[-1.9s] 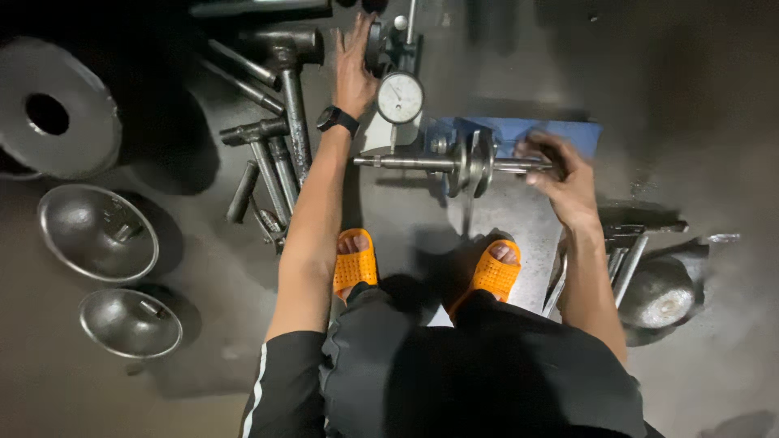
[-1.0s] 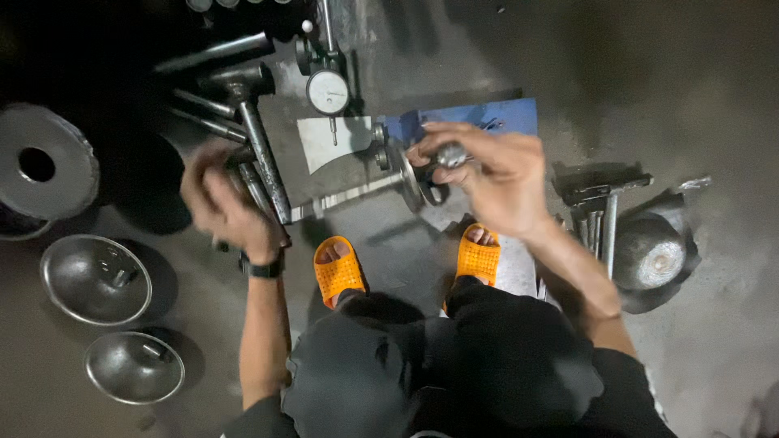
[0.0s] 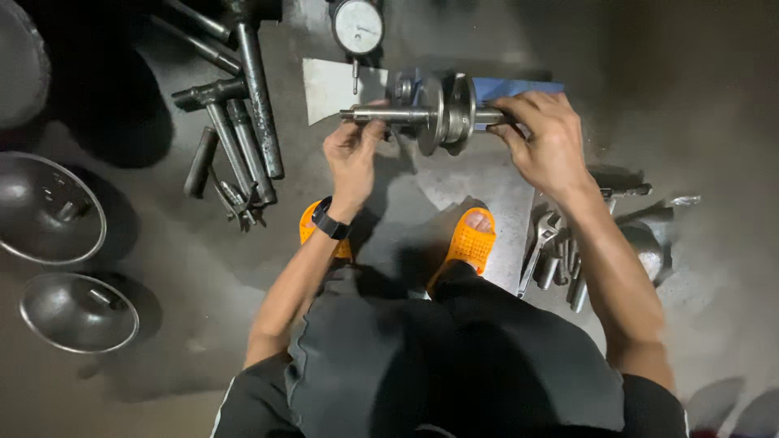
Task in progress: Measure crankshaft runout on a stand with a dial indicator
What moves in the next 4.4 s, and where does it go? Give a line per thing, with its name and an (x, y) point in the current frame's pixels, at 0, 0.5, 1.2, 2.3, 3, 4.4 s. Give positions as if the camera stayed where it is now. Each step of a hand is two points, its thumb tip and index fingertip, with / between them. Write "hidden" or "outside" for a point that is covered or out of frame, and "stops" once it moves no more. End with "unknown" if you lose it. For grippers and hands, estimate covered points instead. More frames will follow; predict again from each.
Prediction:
dial indicator on magnetic base: (358, 26) (358, 26) (356, 40) (380, 49) stops
left hand: (385, 125)/(391, 128) (373, 123)/(378, 130) (355, 23)/outside (343, 30)/outside (354, 25)/outside (362, 18)/outside
right hand: (492, 128)/(493, 110) (482, 125)/(485, 96) (517, 122)/(513, 124) (525, 115)/(517, 134) (518, 128)/(516, 132) (514, 137)/(515, 121)

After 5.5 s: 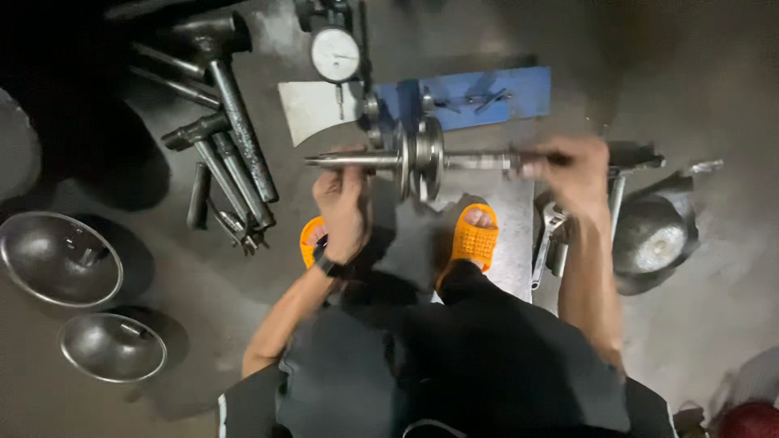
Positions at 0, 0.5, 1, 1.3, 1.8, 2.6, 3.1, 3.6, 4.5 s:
steel crankshaft with connecting rod: (419, 161) (526, 198) (444, 84) (489, 30) (461, 69) (443, 127) (426, 121) (425, 118) (429, 126)
left hand: (351, 165)/(362, 175) (585, 152)/(589, 164) (225, 284)/(222, 256) (84, 406)/(78, 363) (229, 284)/(228, 263) (394, 152)/(382, 142) (389, 143)/(383, 140) (383, 148)/(373, 143) (401, 189)/(404, 185)
right hand: (506, 174)/(515, 159) (506, 207)/(490, 191) (434, 98)/(462, 58) (467, 28)/(486, 16) (453, 93)/(465, 56) (503, 139)/(503, 112) (476, 126)/(471, 111) (479, 120)/(480, 85) (506, 124)/(507, 119)

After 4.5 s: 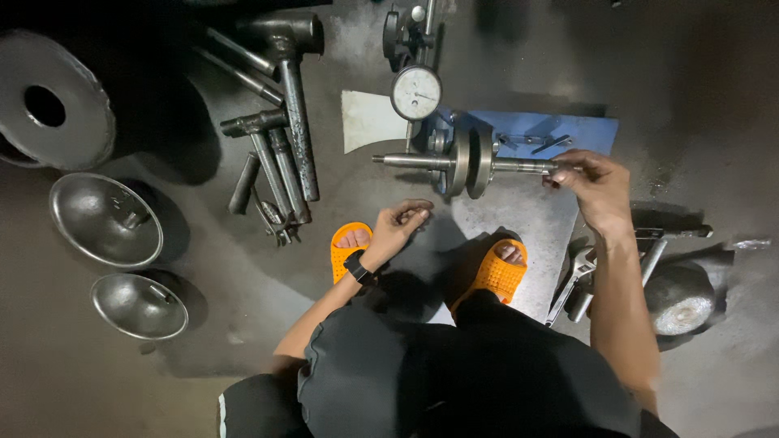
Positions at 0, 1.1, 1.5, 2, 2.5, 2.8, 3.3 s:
steel crankshaft with connecting rod: (471, 163) (472, 159) (533, 281) (655, 242) (709, 191) (734, 168) (710, 303)
left hand: (430, 216)/(433, 211) (415, 174)/(415, 172) (472, 221)/(507, 222) (769, 287)/outside (316, 276)/(312, 234) (457, 245)/(458, 209) (679, 299)/(686, 280)
right hand: (550, 180)/(552, 173) (550, 172)/(554, 174) (560, 270)/(539, 253) (648, 282)/(678, 234) (754, 146)/outside (690, 171)/(743, 163) (644, 328)/(743, 267)

